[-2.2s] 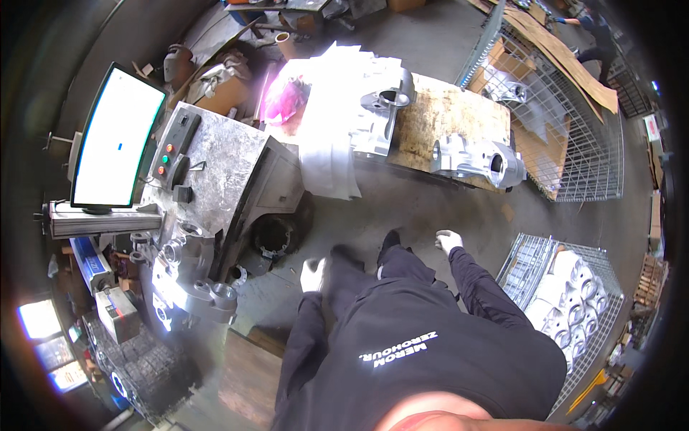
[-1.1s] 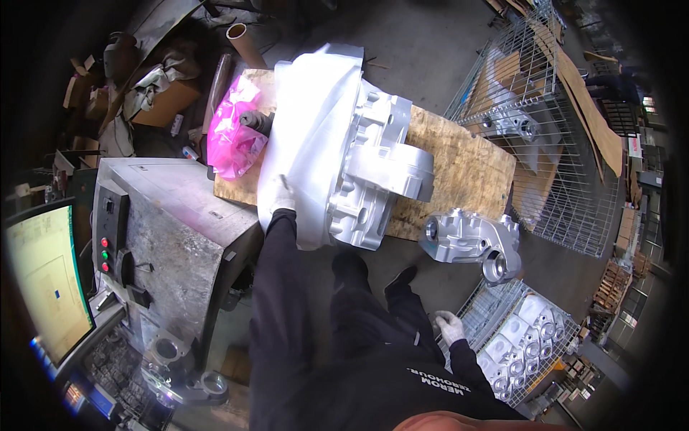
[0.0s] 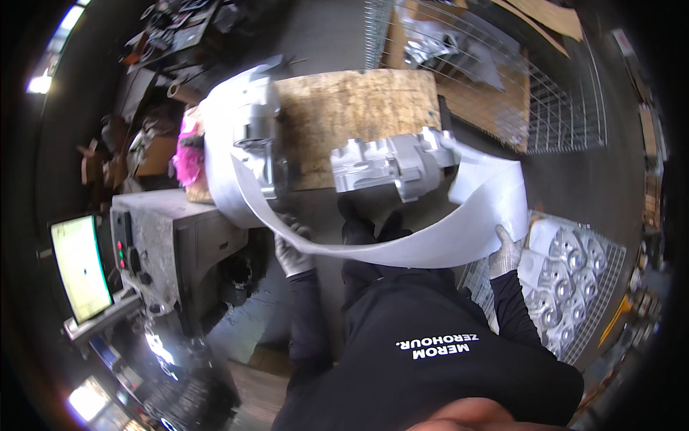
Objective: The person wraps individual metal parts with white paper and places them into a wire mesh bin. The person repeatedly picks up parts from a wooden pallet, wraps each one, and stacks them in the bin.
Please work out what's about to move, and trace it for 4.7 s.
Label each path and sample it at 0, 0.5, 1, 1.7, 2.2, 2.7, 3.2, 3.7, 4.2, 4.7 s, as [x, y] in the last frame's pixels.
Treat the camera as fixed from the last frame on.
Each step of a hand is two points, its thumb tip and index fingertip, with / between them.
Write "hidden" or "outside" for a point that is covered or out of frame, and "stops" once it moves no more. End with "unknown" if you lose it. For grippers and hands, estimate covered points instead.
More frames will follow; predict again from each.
cast aluminium housing: [393, 165] [393, 165] [393, 165] [393, 165] [398, 166] [401, 160] [407, 153] [477, 248] [492, 367] [505, 385]
long white wrapping strip: [415, 248] [395, 233] [457, 185] [435, 129] [433, 126] [436, 124] [435, 124] [513, 249] [503, 374] [518, 392]
left hand: [273, 233]/[279, 217] [313, 233]/[310, 232] [307, 195]/[306, 197] [346, 147]/[343, 151] [365, 152]/[364, 135] [375, 156]/[380, 145] [375, 159]/[378, 143] [439, 217]/[448, 204] [478, 328]/[485, 327] [491, 365]/[500, 359]
right hand: [499, 227]/[508, 216] [485, 213]/[487, 212] [477, 185]/[478, 181] [401, 144]/[394, 142] [395, 147]/[390, 147] [395, 140]/[392, 135] [421, 160]/[415, 178] [462, 252]/[459, 250] [496, 367]/[491, 364] [506, 392]/[496, 392]

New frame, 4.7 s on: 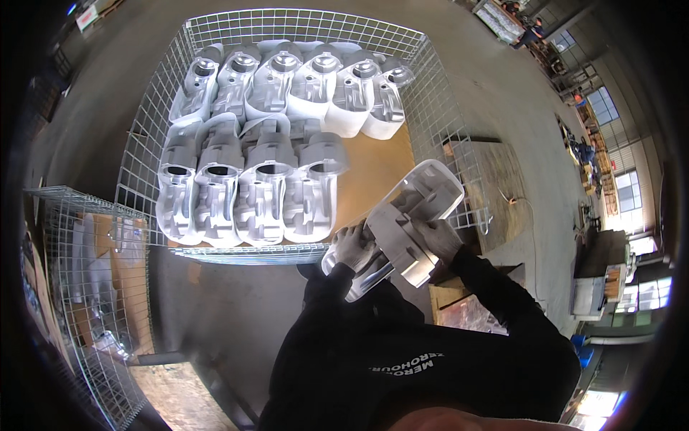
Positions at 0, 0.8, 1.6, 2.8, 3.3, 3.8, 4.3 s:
cast aluminium housing: [398, 230] [365, 171] [363, 177] [365, 207] stops
long white wrapping strip: [422, 167] [345, 121] [338, 121] [354, 235] stops
left hand: [371, 243]/[362, 222] [349, 195]/[334, 192] [343, 221]/[328, 233] [371, 396]/[367, 397] [392, 391]/[388, 391] [395, 413]/[395, 412] [405, 396]/[405, 394]
right hand: [413, 221]/[415, 236] [371, 160]/[373, 164] [354, 142]/[365, 147] [378, 281]/[374, 276] [326, 317]/[322, 311] [256, 406]/[257, 405] [295, 426]/[295, 423]

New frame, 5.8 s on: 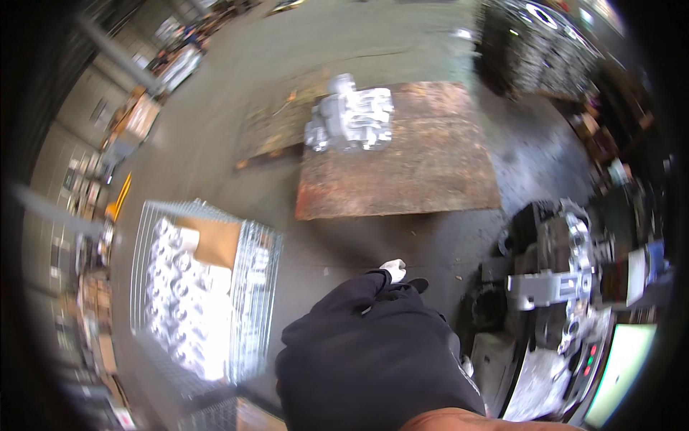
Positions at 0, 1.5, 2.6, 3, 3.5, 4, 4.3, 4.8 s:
right hand: [465, 354]/[462, 354] [469, 334]/[466, 335] [467, 332]/[465, 334] [467, 332]/[465, 334] [468, 333]/[465, 336] [468, 335]/[465, 338] [464, 343]/[462, 345] [441, 369]/[442, 367]

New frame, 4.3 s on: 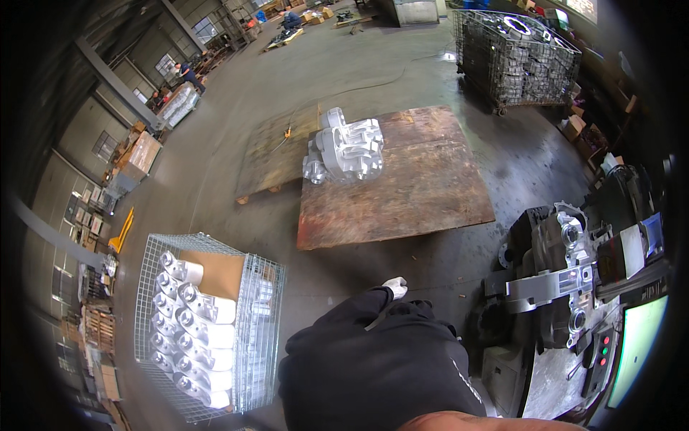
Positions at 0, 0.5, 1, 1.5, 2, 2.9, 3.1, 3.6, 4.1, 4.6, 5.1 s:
cast aluminium housing: [560, 282] [560, 282] [560, 282] [560, 282] [560, 282] [560, 282] [560, 282] [560, 282] [555, 296] [536, 319] [412, 417]
left hand: [406, 289]/[404, 283] [398, 288]/[397, 284] [407, 288]/[408, 283] [414, 296]/[415, 290] [427, 286]/[427, 281] [455, 276]/[454, 275] [464, 274]/[467, 272] [476, 264]/[475, 259] [540, 217]/[539, 217] [544, 229]/[542, 230] [468, 385]/[460, 381]
right hand: [472, 356]/[470, 359] [451, 384]/[452, 383] [437, 395]/[436, 394] [444, 397]/[444, 395] [437, 401]/[436, 399] [446, 399]/[446, 396] [444, 398]/[443, 396] [466, 393]/[464, 393] [556, 340]/[559, 347] [530, 369]/[519, 369] outside/[380, 430]

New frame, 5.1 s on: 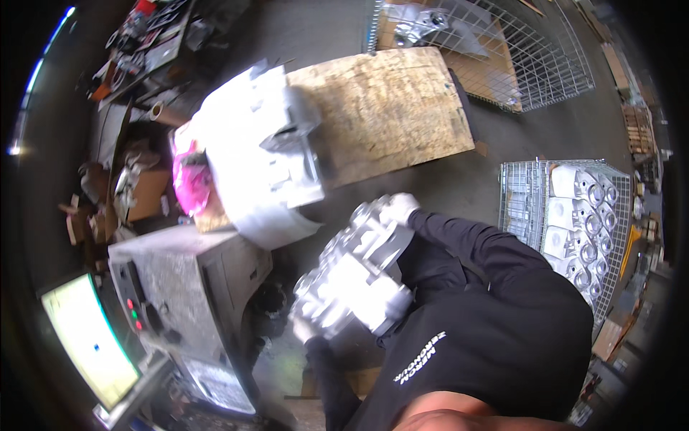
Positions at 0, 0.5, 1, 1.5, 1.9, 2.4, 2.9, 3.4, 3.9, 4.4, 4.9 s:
cast aluminium housing: [353, 272] [438, 148] [439, 139] stops
wide white wrapping sheet: [239, 172] [239, 172] [239, 172] [239, 176] [227, 175] [228, 252] [428, 221] [525, 176] [489, 177] [580, 230] [584, 290]
left hand: [292, 311]/[302, 304] [377, 165]/[383, 174] [317, 230]/[297, 239] [297, 208]/[267, 212] [260, 217]/[253, 215] [317, 323]/[311, 313] [360, 330]/[355, 286] [322, 255]/[322, 238] [438, 223]/[447, 218] unknown
right hand: [383, 216]/[389, 210] [463, 95]/[473, 101] [514, 155]/[520, 157] [451, 224]/[451, 217] [429, 223]/[429, 216] [262, 238]/[245, 235] [511, 202]/[501, 189] [596, 166]/[588, 158] [591, 149]/[604, 137] unknown

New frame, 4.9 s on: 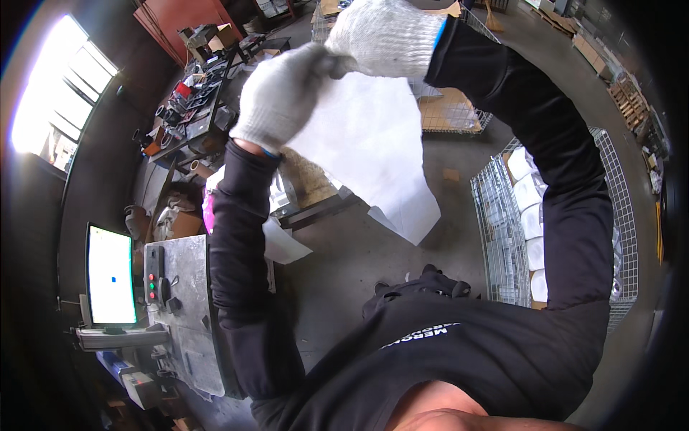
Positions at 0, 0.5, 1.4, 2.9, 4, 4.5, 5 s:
wide white wrapping sheet: [366, 135] [342, 134] [317, 166] [306, 235] [325, 213] [254, 236] [247, 242]
left hand: [323, 67]/[329, 57] [248, 29]/[247, 28] outside [143, 138]/[148, 131] [156, 256]/[148, 256] [89, 274]/[85, 270] [276, 222]/[263, 207]
right hand: [333, 60]/[325, 48] [450, 129]/[435, 119] [364, 145]/[357, 136] [356, 202]/[346, 191] [494, 171]/[497, 135] [297, 191]/[281, 181] [275, 201]/[264, 194]

